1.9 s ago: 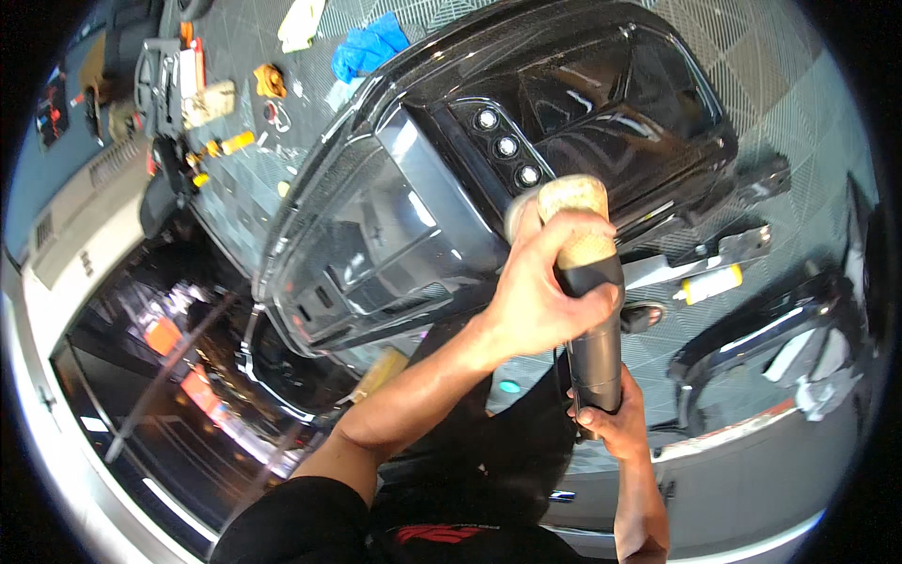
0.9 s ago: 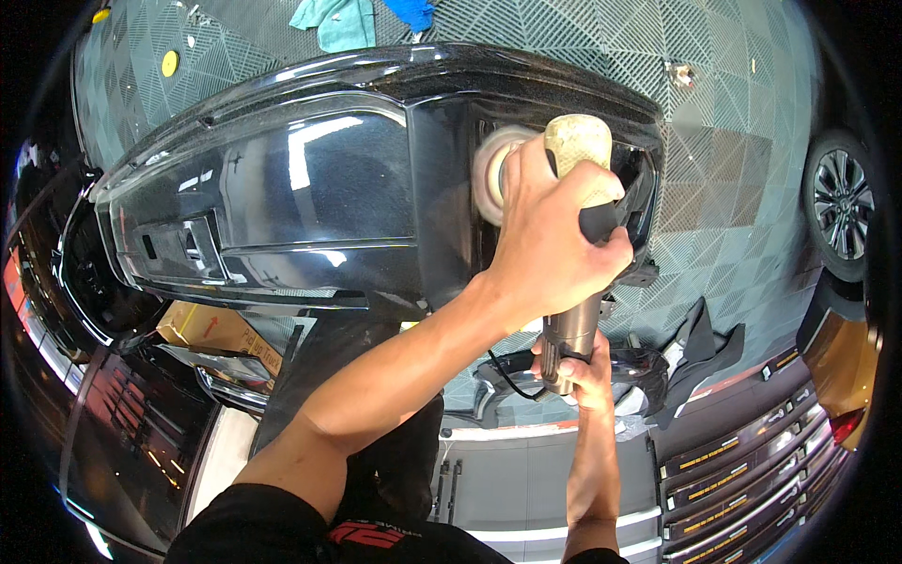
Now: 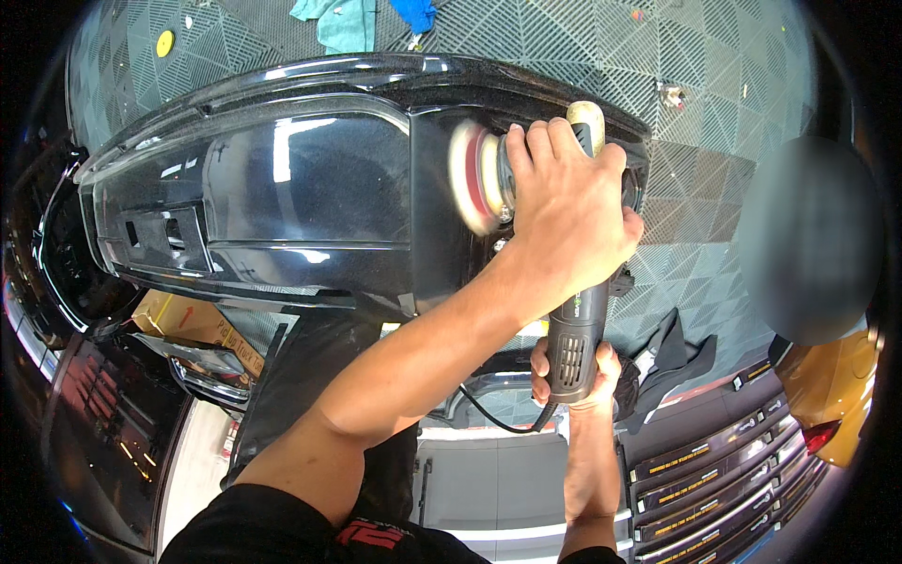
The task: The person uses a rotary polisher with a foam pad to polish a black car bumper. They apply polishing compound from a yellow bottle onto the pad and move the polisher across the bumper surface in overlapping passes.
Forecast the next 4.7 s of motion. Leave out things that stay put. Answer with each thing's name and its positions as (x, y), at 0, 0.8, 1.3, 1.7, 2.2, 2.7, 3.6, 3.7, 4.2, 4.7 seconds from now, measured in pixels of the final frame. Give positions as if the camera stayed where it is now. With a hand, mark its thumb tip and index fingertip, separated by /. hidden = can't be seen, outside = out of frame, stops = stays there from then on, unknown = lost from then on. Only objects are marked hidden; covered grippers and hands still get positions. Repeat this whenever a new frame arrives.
black rotary polisher with taped head: (575, 237) (569, 250) (575, 237) (568, 265) (566, 250) (572, 234) (573, 239) (574, 233) (543, 328) (506, 362)
left hand: (616, 210)/(608, 168) (597, 253)/(606, 196) (607, 236)/(608, 180) (595, 267)/(601, 214) (593, 246)/(599, 194) (603, 219)/(602, 164) (602, 221)/(600, 172) (603, 216)/(603, 163) (568, 336)/(575, 290) (529, 383)/(545, 351)
right hand: (608, 347)/(543, 321) (551, 371)/(542, 328) (557, 363)/(546, 324) (547, 387)/(534, 346) (543, 373)/(535, 336) (556, 360)/(539, 326) (564, 364)/(549, 332) (562, 360)/(545, 327) (519, 422)/(517, 385) (470, 437)/(483, 391)

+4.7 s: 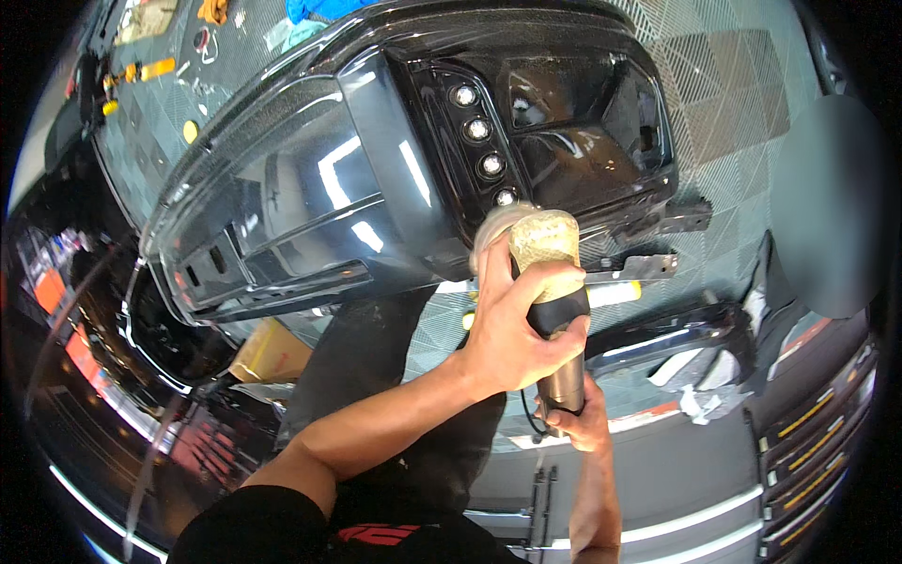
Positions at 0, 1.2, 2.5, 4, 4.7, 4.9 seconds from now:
black rotary polisher with taped head: (554, 310) (556, 298) (535, 203) (593, 101) (583, 75) (584, 77)
left hand: (576, 323)/(575, 270) (579, 307)/(587, 260) (560, 195)/(545, 125) (578, 84)/(486, 19) (584, 53)/(465, 2) (590, 61)/(473, 5)
right hand: (538, 417)/(551, 361) (531, 403)/(534, 350) (574, 342)/(547, 307) (695, 202)/(661, 173) (710, 175)/(665, 151) (707, 175)/(662, 154)

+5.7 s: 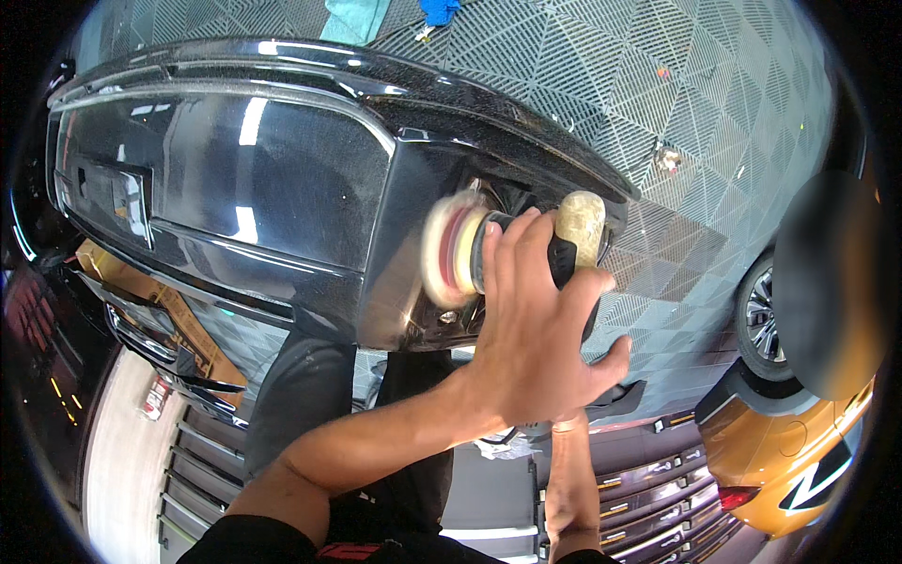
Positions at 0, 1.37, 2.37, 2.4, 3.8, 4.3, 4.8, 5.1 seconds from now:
black rotary polisher with taped head: (561, 289) (490, 351) (424, 338) (425, 343) (439, 334) (442, 362) (412, 347) (383, 352)
left hand: (608, 342)/(611, 280) (533, 378)/(550, 334) (445, 385)/(491, 313) (444, 388)/(489, 319) (510, 351)/(560, 279) (505, 377)/(544, 323) (459, 373)/(505, 325) (411, 389)/(464, 356)
right hand: (534, 384)/(517, 335) (488, 467)/(446, 425) (313, 447)/(348, 392) (313, 450)/(345, 395) (313, 438)/(352, 380) (322, 458)/(354, 403) (285, 425)/(318, 372) (250, 416)/(293, 371)

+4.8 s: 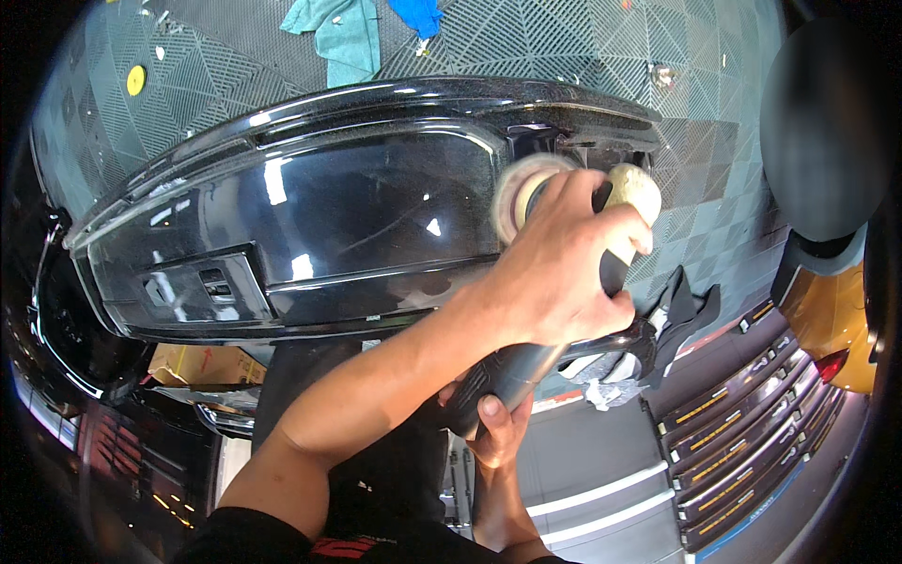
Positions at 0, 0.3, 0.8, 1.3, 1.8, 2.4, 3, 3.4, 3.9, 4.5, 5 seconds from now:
black rotary polisher with taped head: (571, 289) (548, 305) (509, 237) (497, 271) (503, 284) (489, 371) (491, 249) (472, 356) (463, 346) (480, 363) (467, 332)
left hand: (613, 292)/(634, 242) (583, 320)/(616, 275) (567, 268)/(588, 192) (560, 313)/(574, 224) (568, 333)/(583, 247) (519, 400)/(566, 376) (562, 299)/(577, 209) (517, 389)/(557, 368) (511, 388)/(553, 367) (505, 389)/(536, 378) (516, 376)/(558, 349)
right hand: (486, 402)/(483, 354) (446, 413)/(458, 365) (367, 394)/(429, 306) (373, 427)/(415, 331) (379, 430)/(419, 339) (373, 448)/(391, 403) (357, 390)/(403, 307) (361, 432)/(380, 377) (363, 432)/(381, 368) (393, 431)/(381, 377) (374, 432)/(374, 370)

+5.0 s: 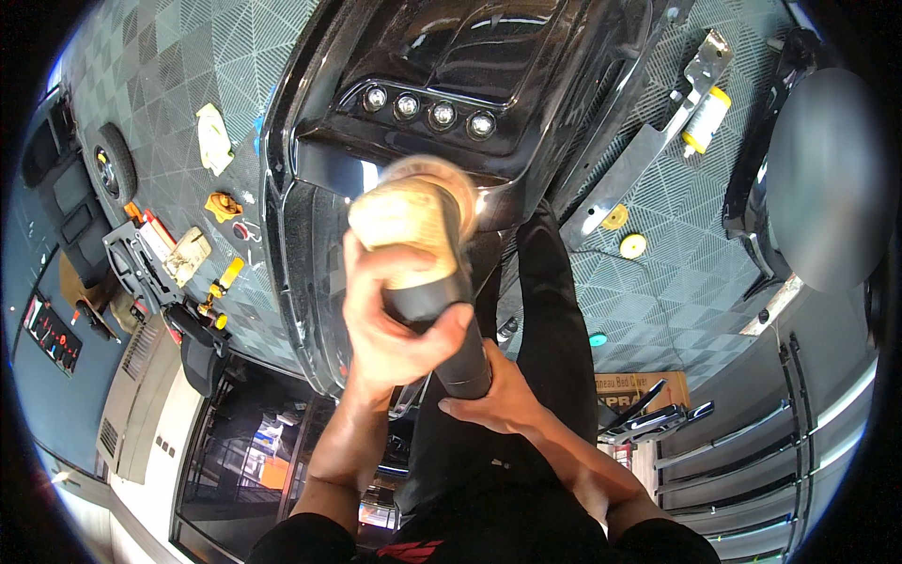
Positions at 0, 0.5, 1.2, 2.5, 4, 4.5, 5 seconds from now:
black rotary polisher with taped head: (427, 289) (553, 292) (355, 225) (309, 163) (476, 214) (423, 109) (439, 60)
left hand: (461, 307)/(427, 259) (579, 303)/(575, 244) (360, 172)/(351, 121) (309, 97)/(309, 75) (516, 175)/(496, 113) (434, 91)/(366, 59) (411, 35)/(340, 35)
right hand: (441, 407)/(461, 350) (505, 430)/(510, 387) (380, 446)/(383, 343) (274, 318)/(321, 282) (466, 475)/(440, 406) (586, 261)/(537, 236) (633, 110)/(569, 131)

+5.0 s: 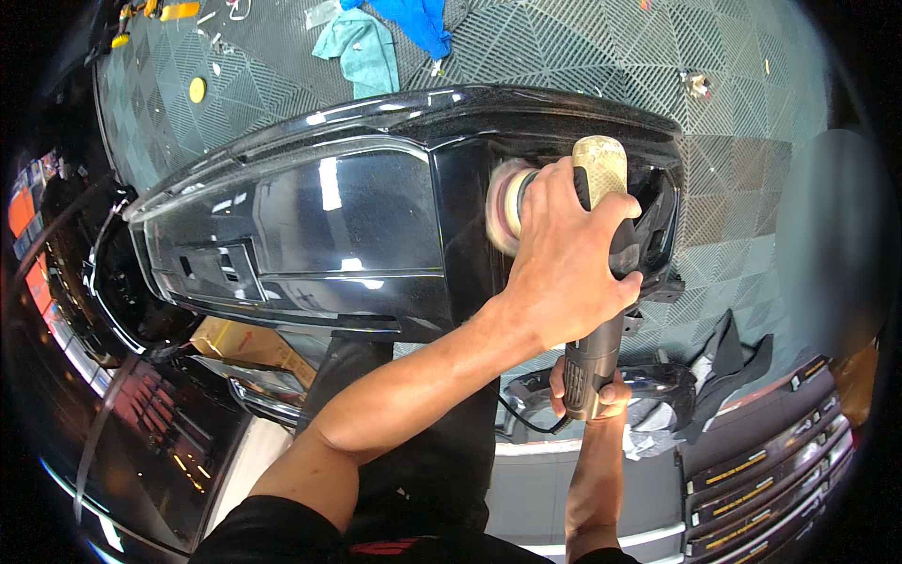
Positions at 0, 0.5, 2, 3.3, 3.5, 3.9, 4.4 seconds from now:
black rotary polisher with taped head: (595, 265) (586, 325) (389, 456) outside outside outside outside
left hand: (625, 273)/(626, 205) (618, 342)/(629, 272) (398, 324)/(413, 329) (194, 523)/outside (151, 516)/outside (98, 475)/(110, 512) (107, 491)/(120, 534)
right hand: (604, 396)/(561, 342) (578, 457)/(548, 410) (403, 525)/(341, 468) outside outside outside outside

